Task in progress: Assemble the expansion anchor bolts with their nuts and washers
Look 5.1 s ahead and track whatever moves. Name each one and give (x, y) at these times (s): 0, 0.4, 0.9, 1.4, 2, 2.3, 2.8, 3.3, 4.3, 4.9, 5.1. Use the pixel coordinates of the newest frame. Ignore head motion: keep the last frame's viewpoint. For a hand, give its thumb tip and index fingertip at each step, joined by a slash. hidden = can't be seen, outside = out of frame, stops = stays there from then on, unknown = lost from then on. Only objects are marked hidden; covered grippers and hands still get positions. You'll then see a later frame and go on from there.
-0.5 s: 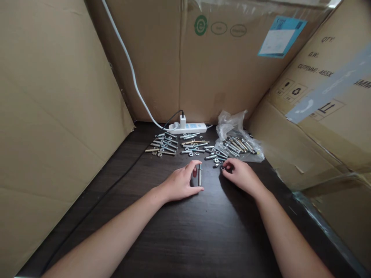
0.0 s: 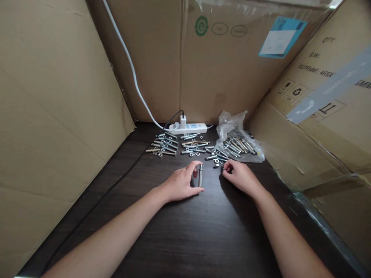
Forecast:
small split lock washer: (224, 170) (208, 168) (208, 166) (208, 169) (206, 169) (206, 168) (206, 170) (204, 169) hidden hidden hidden
silver hex nut: (215, 167) (215, 167) (215, 167) (215, 167) (215, 167) (215, 167) (215, 167) (215, 167) (209, 165) (205, 171) (204, 171)
left hand: (203, 192)/(203, 167) (207, 198)/(209, 171) (207, 194)/(210, 165) (207, 197)/(208, 175) (206, 196)/(209, 166) (204, 193)/(211, 167) (205, 194)/(210, 169) (204, 193)/(207, 167) (206, 189)/(209, 163) (205, 185)/(207, 175) (204, 182)/(204, 178)
right hand: (225, 172)/(225, 172) (211, 169)/(208, 170) (211, 167)/(205, 167) (210, 170)/(206, 174) (207, 172)/(204, 171) (208, 169)/(204, 169) (207, 170)/(204, 174) (221, 165)/(221, 165) (212, 165)/(207, 163) (205, 169)/(203, 170) (205, 170)/(203, 171)

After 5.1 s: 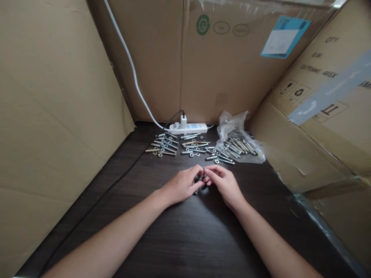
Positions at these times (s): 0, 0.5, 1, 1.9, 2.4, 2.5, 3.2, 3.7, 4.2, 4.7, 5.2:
silver sleeved anchor bolt: (200, 181) (201, 179) (205, 174) stops
silver hex nut: (204, 171) (204, 174) (210, 171) (214, 174) stops
left hand: (204, 183)/(204, 179) (204, 182)/(202, 180) (204, 179)/(201, 182) (201, 177)/(202, 180) stops
right hand: (206, 171)/(204, 171) (203, 176)/(204, 174) (211, 170)/(214, 168) (214, 169)/(215, 176) (217, 170)/(214, 176) (215, 173)/(215, 178) (215, 169)/(218, 188) (216, 168)/(218, 187) (215, 168)/(215, 188) (213, 169)/(216, 186) (217, 167)/(217, 185)

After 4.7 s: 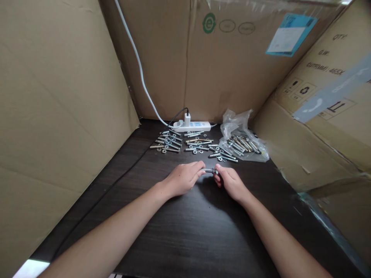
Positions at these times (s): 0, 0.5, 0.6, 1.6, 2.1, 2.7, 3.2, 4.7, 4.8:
flat metal washer: (213, 171) (212, 170) (212, 171) (213, 173) (212, 171) (213, 172) (212, 173) (209, 164) (210, 164)
silver hex nut: (217, 172) (217, 171) (216, 171) (216, 173) (215, 172) (216, 173) (215, 174) (211, 162) (212, 162)
right hand: (216, 164)/(219, 181) (220, 163)/(220, 181) (216, 167)/(216, 175) (215, 167)/(216, 181) (215, 166)/(216, 180) (215, 165)/(217, 181) (213, 165)/(216, 183) (208, 173)/(209, 169) (207, 173)/(209, 170)

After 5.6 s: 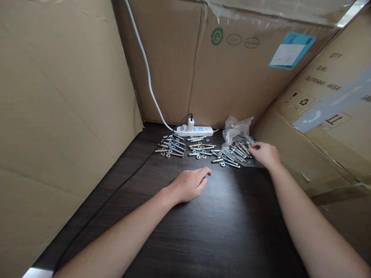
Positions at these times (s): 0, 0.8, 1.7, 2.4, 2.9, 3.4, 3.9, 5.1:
silver threaded bolt: (232, 164) (232, 164) (231, 160) (219, 164) (211, 163) (211, 170) (209, 170) (208, 172)
metal expansion sleeve: (217, 161) (217, 161) (217, 161) (208, 163) (209, 161) (211, 168) (208, 166) (208, 174)
left hand: (206, 180)/(211, 177) (203, 178)/(206, 181) (203, 178)/(206, 182) (194, 176)/(203, 162) (202, 172)/(211, 155) (209, 182)/(219, 162) (208, 184)/(212, 158) (206, 183)/(213, 161)
right hand: (250, 149)/(251, 149) (239, 168)/(238, 167) (239, 164)/(238, 164) (229, 167)/(226, 167) (214, 169)/(214, 169) (211, 173)/(207, 171) (212, 173)/(208, 178) (231, 171)/(229, 169)

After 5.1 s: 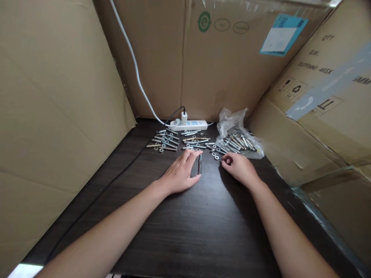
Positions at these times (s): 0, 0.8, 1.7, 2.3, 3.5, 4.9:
silver threaded bolt: (200, 164) (205, 171) (202, 173) (201, 172) (202, 172) (207, 171)
metal expansion sleeve: (200, 167) (204, 174) (201, 175) (201, 175) (201, 175) (206, 173)
flat metal washer: (217, 157) (217, 157) (217, 157) (216, 158) (216, 160) (210, 161)
left hand: (198, 175)/(204, 153) (202, 183)/(210, 160) (200, 185)/(205, 165) (200, 185)/(206, 164) (200, 185)/(205, 164) (204, 182)/(209, 166)
right hand: (225, 163)/(223, 162) (209, 159)/(206, 161) (220, 157)/(216, 157) (216, 159)/(214, 155) (218, 160)/(219, 160) (212, 158)/(212, 163)

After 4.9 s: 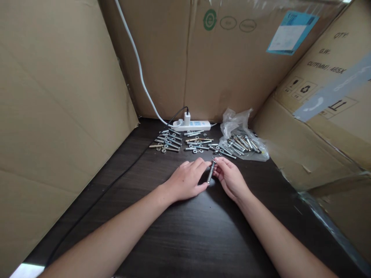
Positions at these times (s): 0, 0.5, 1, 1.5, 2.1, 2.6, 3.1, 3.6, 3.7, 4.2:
silver threaded bolt: (211, 173) (208, 173) (206, 172) (207, 173) (204, 174) (207, 177) (207, 180) (206, 180) (206, 181) (208, 175)
metal expansion sleeve: (210, 175) (208, 176) (206, 176) (207, 177) (204, 175) (207, 179) (207, 182) (206, 183) (206, 183) (208, 178)
flat metal washer: (214, 162) (208, 166) (206, 168) (207, 169) hidden hidden hidden hidden hidden (208, 170)
small split lock washer: hidden hidden (214, 159) (212, 158) (205, 164) (208, 162) (208, 164) stops
left hand: (208, 184)/(213, 167) (207, 185)/(210, 163) (206, 185)/(210, 162) (206, 186)/(210, 164) (203, 183)/(211, 162) (207, 190)/(215, 171) (207, 192)/(216, 176) (205, 193)/(215, 178) (205, 193)/(215, 177) (206, 190)/(210, 164)
right hand: (216, 159)/(215, 164) (208, 164)/(207, 168) (217, 159)/(217, 156) (214, 160)/(213, 159) (207, 167)/(205, 167) (211, 163)/(208, 160) (211, 166)/(207, 164) stops

